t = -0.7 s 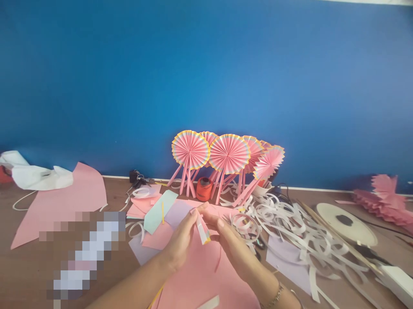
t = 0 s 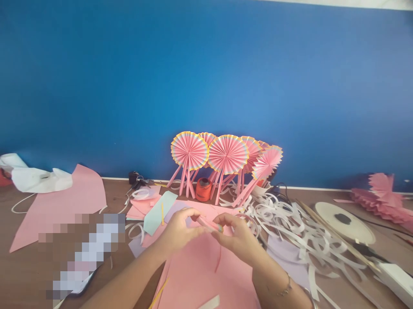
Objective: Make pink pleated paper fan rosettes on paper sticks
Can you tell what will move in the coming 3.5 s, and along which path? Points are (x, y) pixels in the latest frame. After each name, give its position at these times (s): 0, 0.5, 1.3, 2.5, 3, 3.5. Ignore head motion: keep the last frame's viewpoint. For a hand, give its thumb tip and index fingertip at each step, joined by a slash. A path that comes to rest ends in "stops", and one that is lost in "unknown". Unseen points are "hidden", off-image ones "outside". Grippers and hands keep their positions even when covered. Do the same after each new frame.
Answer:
small pleated pink paper fan piece: (206, 224) (211, 227) (149, 213) stops
pink paper sheet: (208, 213) (208, 213) (191, 230) (202, 241) (198, 232) (202, 234)
left hand: (209, 226)/(205, 220) (206, 226)/(203, 232) (152, 217)/(149, 219) (162, 244)/(176, 241) (165, 245)/(174, 234) (173, 265)/(187, 260)
right hand: (215, 232)/(214, 229) (214, 227)/(211, 221) (219, 250)/(213, 257) unknown

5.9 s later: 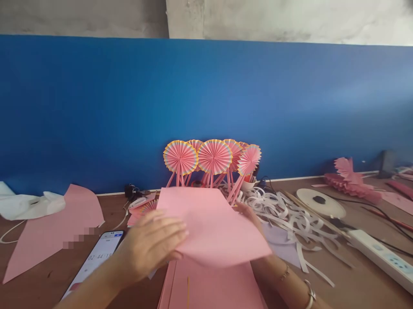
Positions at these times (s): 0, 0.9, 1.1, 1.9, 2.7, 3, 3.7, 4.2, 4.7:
pink paper sheet: (206, 225) (190, 229) (192, 224) stops
left hand: (177, 251)/(184, 234) (185, 271)/(188, 265) (177, 266)/(182, 275) (173, 259)/(173, 268) (173, 257)/(173, 266) (174, 257)/(173, 265) (174, 269)/(190, 261) (175, 285)/(188, 262) (175, 293)/(191, 261)

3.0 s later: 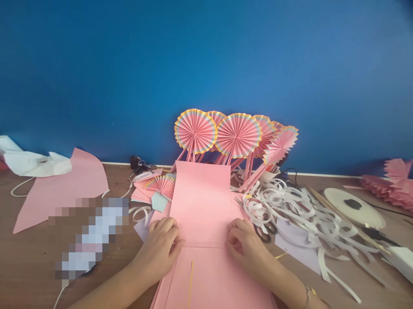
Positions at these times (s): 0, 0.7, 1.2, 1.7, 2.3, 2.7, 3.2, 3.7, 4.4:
left hand: (178, 238)/(177, 246) (178, 251)/(196, 245) (178, 264)/(193, 244) (176, 270)/(196, 244) (180, 269)/(194, 245) (178, 266)/(187, 245) (167, 252)/(177, 254) (178, 244)/(181, 250) (174, 246)/(185, 250)
right hand: (237, 243)/(236, 249) (235, 244)/(235, 252) (236, 243)/(237, 251) (236, 241)/(236, 244) (213, 272)/(197, 252) (217, 276)/(219, 250) (245, 256)/(236, 261) (238, 246)/(233, 250) (231, 247)/(227, 253)

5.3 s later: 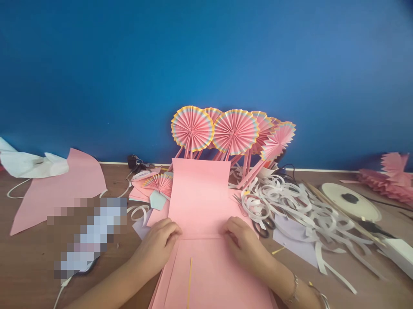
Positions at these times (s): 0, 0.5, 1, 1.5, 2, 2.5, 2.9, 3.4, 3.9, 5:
left hand: (173, 234)/(179, 240) (176, 244)/(199, 236) (166, 252)/(181, 239) (173, 241)/(184, 241) (174, 233)/(184, 237) (173, 238)/(188, 236) (171, 248)/(188, 235) (176, 242)/(185, 244) (173, 235)/(187, 237) (169, 242)/(182, 241)
right hand: (233, 237)/(224, 239) (226, 240)/(217, 243) (241, 252)/(221, 239) (236, 237)/(231, 246) (233, 236)/(226, 240) (230, 235)/(219, 234) (233, 243)/(218, 238) (235, 239)/(230, 247) (235, 233)/(224, 237) (236, 237)/(229, 245)

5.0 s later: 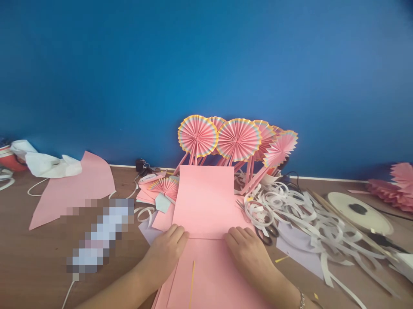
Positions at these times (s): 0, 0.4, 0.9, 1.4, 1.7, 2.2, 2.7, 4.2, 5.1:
pink paper sheet: (205, 203) (207, 204) (206, 204) (215, 200) (203, 221) hidden hidden (217, 192) (209, 199)
black-handled scissors: (262, 231) (262, 231) (262, 231) (262, 231) (262, 231) (262, 231) (262, 223) (217, 259) (216, 261)
left hand: (173, 244)/(185, 244) (174, 236)/(188, 237) (177, 247)/(196, 234) (191, 244)/(191, 254) (200, 239)/(197, 248) unknown
right hand: (239, 243)/(232, 250) (239, 242)/(226, 242) (228, 249)/(213, 238) (240, 242)/(231, 245) (241, 244)/(237, 246) (287, 217)/(275, 209) (275, 233)/(261, 221) (217, 281)/(216, 273) (214, 279)/(217, 274)

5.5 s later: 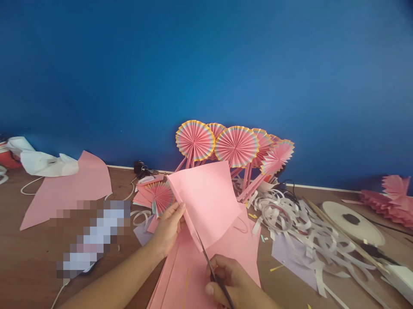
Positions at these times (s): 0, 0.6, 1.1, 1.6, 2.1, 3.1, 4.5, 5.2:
pink paper sheet: (206, 204) (207, 205) (209, 206) (209, 207) (210, 207) (212, 207) (214, 211) (214, 213)
left hand: (189, 202)/(192, 203) (190, 202)/(192, 203) (191, 204)/(193, 203) (191, 205)/(194, 204) (191, 205)/(194, 205) (193, 207)/(197, 208) (194, 210)/(199, 212) (194, 210)/(200, 214)
right hand: (205, 289)/(212, 282) (204, 288)/(212, 281) (203, 283)/(210, 283) (201, 284)/(210, 283) (199, 286)/(210, 284) (198, 281)/(209, 282) (199, 284)/(208, 280) (202, 284)/(206, 274)

